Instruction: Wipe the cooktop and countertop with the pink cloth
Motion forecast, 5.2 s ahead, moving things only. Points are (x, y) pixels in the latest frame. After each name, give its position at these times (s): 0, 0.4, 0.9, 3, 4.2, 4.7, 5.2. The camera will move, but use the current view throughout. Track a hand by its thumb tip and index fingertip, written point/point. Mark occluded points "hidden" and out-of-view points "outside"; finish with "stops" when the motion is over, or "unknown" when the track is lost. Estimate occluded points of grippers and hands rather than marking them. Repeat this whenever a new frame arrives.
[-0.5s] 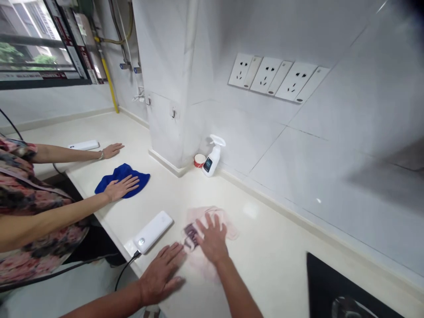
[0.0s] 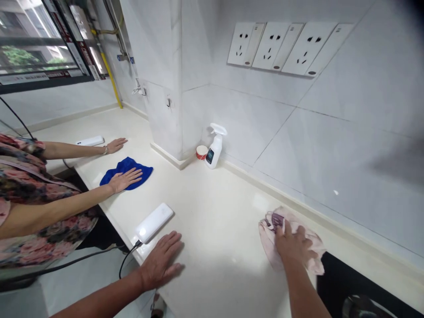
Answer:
pink cloth: (290, 238) (216, 254) (175, 258) (285, 234) outside outside hidden
left hand: (178, 264)/(184, 244) (179, 268)/(185, 244) (160, 274)/(165, 250) (176, 274)/(184, 257) (181, 263)/(186, 246) stops
right hand: (280, 226)/(286, 221) (204, 250)/(210, 236) (149, 273)/(147, 248) (273, 221)/(277, 213) outside outside unknown

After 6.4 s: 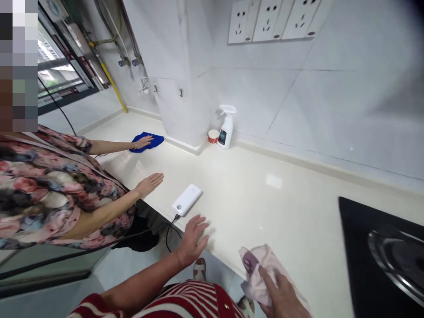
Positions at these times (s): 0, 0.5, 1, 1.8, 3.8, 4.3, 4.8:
pink cloth: (268, 276) (198, 231) (225, 250) outside outside outside outside
white power bank with black cable: (187, 200) (188, 198) (202, 198) (230, 203) stops
left hand: (204, 236)/(208, 225) (187, 209)/(183, 193) (202, 208)/(200, 192) (237, 220)/(229, 203) (272, 248)/(259, 232) stops
right hand: (269, 298)/(259, 269) (194, 250)/(190, 227) (219, 271)/(219, 246) outside outside outside outside

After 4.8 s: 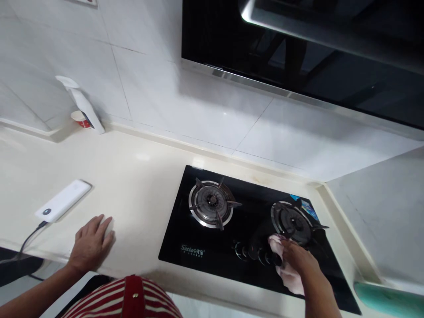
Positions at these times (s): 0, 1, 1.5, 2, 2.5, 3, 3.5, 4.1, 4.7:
pink cloth: (288, 262) (249, 195) (237, 190) (254, 223) (228, 238) (199, 247) (171, 255) (282, 262) (250, 229)
right hand: (285, 252)/(278, 243) (248, 193)/(250, 190) (240, 196)/(234, 187) (249, 215)/(258, 213) (227, 226)/(234, 227) (193, 241)/(200, 233) (172, 278)/(174, 255) (289, 253)/(314, 249) (248, 224)/(259, 220)

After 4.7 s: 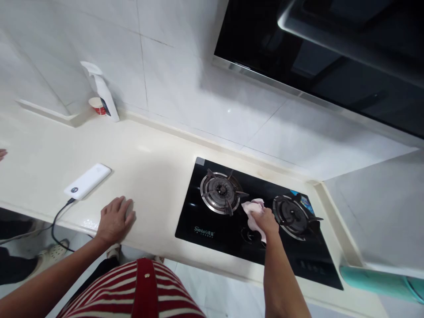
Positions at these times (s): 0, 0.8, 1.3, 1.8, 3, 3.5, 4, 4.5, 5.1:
pink cloth: (255, 216) (227, 275) (299, 269) hidden (269, 240) (280, 259) (293, 280) (191, 246) (168, 298)
left hand: (132, 211)/(131, 201) (132, 211)/(131, 201) (132, 211)/(130, 200) (132, 211)/(130, 201) (132, 211)/(130, 201) (132, 211)/(131, 200) (132, 212)/(132, 201) (133, 217)/(137, 207) (109, 227)/(116, 221)
right hand: (254, 212)/(263, 209) (226, 269)/(227, 260) (301, 265)/(303, 259) unknown

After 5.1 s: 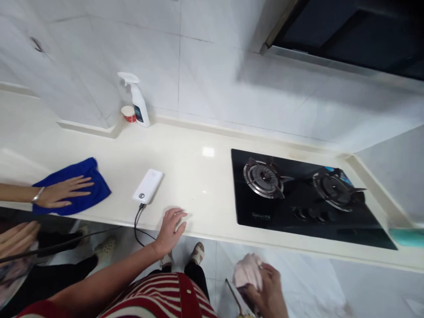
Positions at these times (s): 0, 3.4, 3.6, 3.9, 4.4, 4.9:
pink cloth: (249, 276) hidden (272, 238) (209, 227) (241, 214) (209, 194)
left hand: (183, 223)/(187, 216) (191, 208)/(190, 203) (191, 210)/(190, 204) (189, 211)/(191, 206) stops

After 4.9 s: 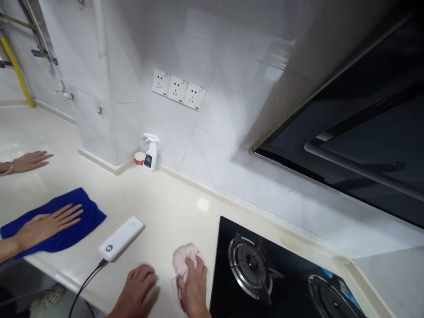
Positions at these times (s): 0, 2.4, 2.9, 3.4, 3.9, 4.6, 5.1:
pink cloth: (186, 267) (240, 222) (205, 214) (242, 219) (194, 204) (173, 257) outside
right hand: (184, 278)/(186, 260) (242, 226)/(240, 219) (209, 213)/(209, 206) (233, 211)/(241, 212) (185, 207)/(185, 202) (161, 281)/(160, 261) outside

